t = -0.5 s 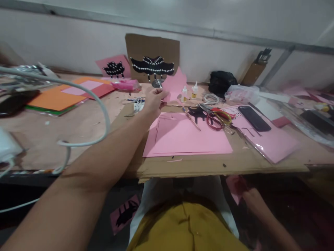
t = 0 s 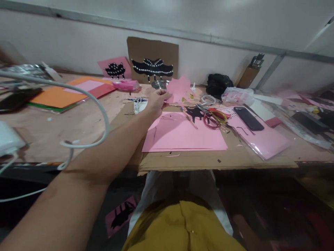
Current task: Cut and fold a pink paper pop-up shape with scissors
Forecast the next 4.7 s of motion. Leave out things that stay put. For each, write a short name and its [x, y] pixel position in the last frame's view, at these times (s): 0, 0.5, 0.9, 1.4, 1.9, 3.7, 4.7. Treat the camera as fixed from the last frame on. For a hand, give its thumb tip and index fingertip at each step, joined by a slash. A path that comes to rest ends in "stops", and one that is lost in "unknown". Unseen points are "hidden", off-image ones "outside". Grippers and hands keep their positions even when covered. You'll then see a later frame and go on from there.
pink paper cutout shape: [178, 90] [184, 100] [185, 111] [179, 124] [178, 125] [182, 114] [185, 109]
left hand: [174, 95]/[168, 95] [178, 103]/[171, 101] [177, 111]/[177, 106] [169, 118]/[170, 113] [174, 118]/[175, 117] [180, 108]/[172, 110] [187, 108]/[185, 117]

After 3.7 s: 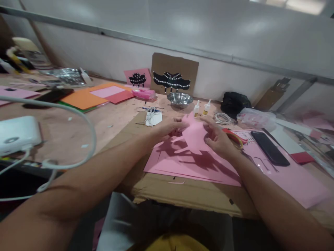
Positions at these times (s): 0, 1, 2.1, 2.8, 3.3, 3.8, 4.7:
pink paper cutout shape: [194, 133] [198, 129] [197, 127] [197, 127] [197, 126] [196, 127] [193, 129]
left hand: [192, 127]/[184, 127] [199, 129]/[196, 136] [200, 136]/[195, 142] [198, 137]/[192, 142] [201, 140]/[191, 142] [199, 141]/[193, 146] [198, 142]/[198, 144]
right hand: [205, 139]/[197, 120] [200, 133]/[203, 134] [202, 130]/[206, 138] [201, 131]/[206, 138] [203, 131]/[206, 138] [203, 131]/[206, 139] [201, 133]/[202, 138]

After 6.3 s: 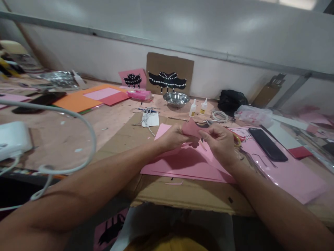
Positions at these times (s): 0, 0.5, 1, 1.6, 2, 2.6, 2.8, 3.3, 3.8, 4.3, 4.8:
pink paper cutout shape: [192, 129] [191, 140] [192, 140] [192, 138] [192, 141] [192, 141] [187, 133] [190, 128] [192, 130] stops
left hand: [196, 141]/[196, 146] [190, 138]/[199, 135] [189, 135]/[199, 132] [190, 132]/[198, 134] [191, 135]/[198, 136] [191, 133]/[197, 137] [192, 132]/[194, 132] [196, 133]/[191, 135] [196, 136]/[190, 143] [194, 140]/[189, 145] [196, 133]/[193, 139]
right hand: [200, 131]/[206, 140] [201, 140]/[200, 141] [204, 140]/[200, 141] [199, 138]/[201, 138] [205, 137]/[202, 141] [202, 139]/[200, 144] [208, 140]/[205, 136] [197, 132]/[202, 139] [199, 134]/[206, 143] [199, 131]/[202, 137] [201, 129]/[204, 138]

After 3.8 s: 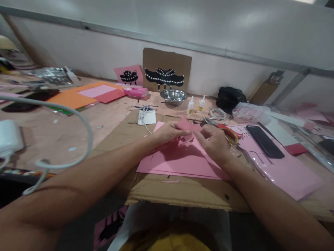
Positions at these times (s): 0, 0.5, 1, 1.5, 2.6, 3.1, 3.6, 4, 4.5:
left hand: [193, 134]/[187, 141] [191, 138]/[186, 143] [193, 131]/[190, 137] [191, 130]/[192, 131] [192, 131]/[190, 135] [193, 131]/[183, 140] [192, 130]/[182, 140] [190, 126]/[183, 134] [191, 122]/[190, 125]
right hand: [195, 132]/[203, 141] [196, 129]/[199, 135] [198, 127]/[201, 135] [200, 127]/[202, 134] [201, 124]/[203, 131] stops

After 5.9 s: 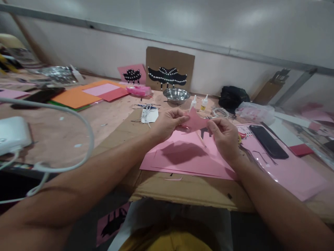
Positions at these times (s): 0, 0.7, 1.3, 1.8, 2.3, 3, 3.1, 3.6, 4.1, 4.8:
pink paper cutout shape: [195, 121] [187, 117] [191, 118] [196, 125] [191, 126] [190, 130] [190, 130] [191, 130] [187, 131] [200, 124]
red-handled scissors: hidden [218, 128] [220, 124] [206, 123] [199, 129] [198, 128] [198, 128] [199, 129] [199, 128] [207, 133]
left hand: [192, 118]/[185, 120] [185, 114]/[180, 116] [187, 114]/[181, 116] [191, 120]/[187, 122] [189, 119]/[186, 119] [188, 122]/[186, 119] [188, 123]/[185, 120] [189, 120]/[183, 121] [186, 123]/[184, 121] [190, 120]/[186, 121]
right hand: [208, 121]/[208, 128] [220, 130]/[223, 131] [225, 133]/[220, 127] [204, 135]/[199, 119] [201, 140]/[193, 125] [202, 138]/[192, 125] [203, 138]/[193, 128] [200, 138]/[192, 129] [202, 137]/[193, 122] [202, 136]/[197, 125]

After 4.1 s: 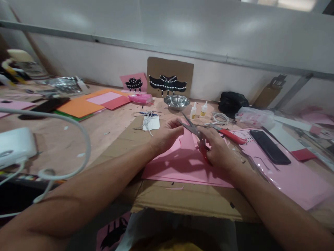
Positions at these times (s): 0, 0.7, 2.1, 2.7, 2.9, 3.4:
pink paper cutout shape: [188, 139] [200, 132] [200, 135] [189, 141] stops
red-handled scissors: [199, 135] [207, 139] [204, 141] [199, 137] stops

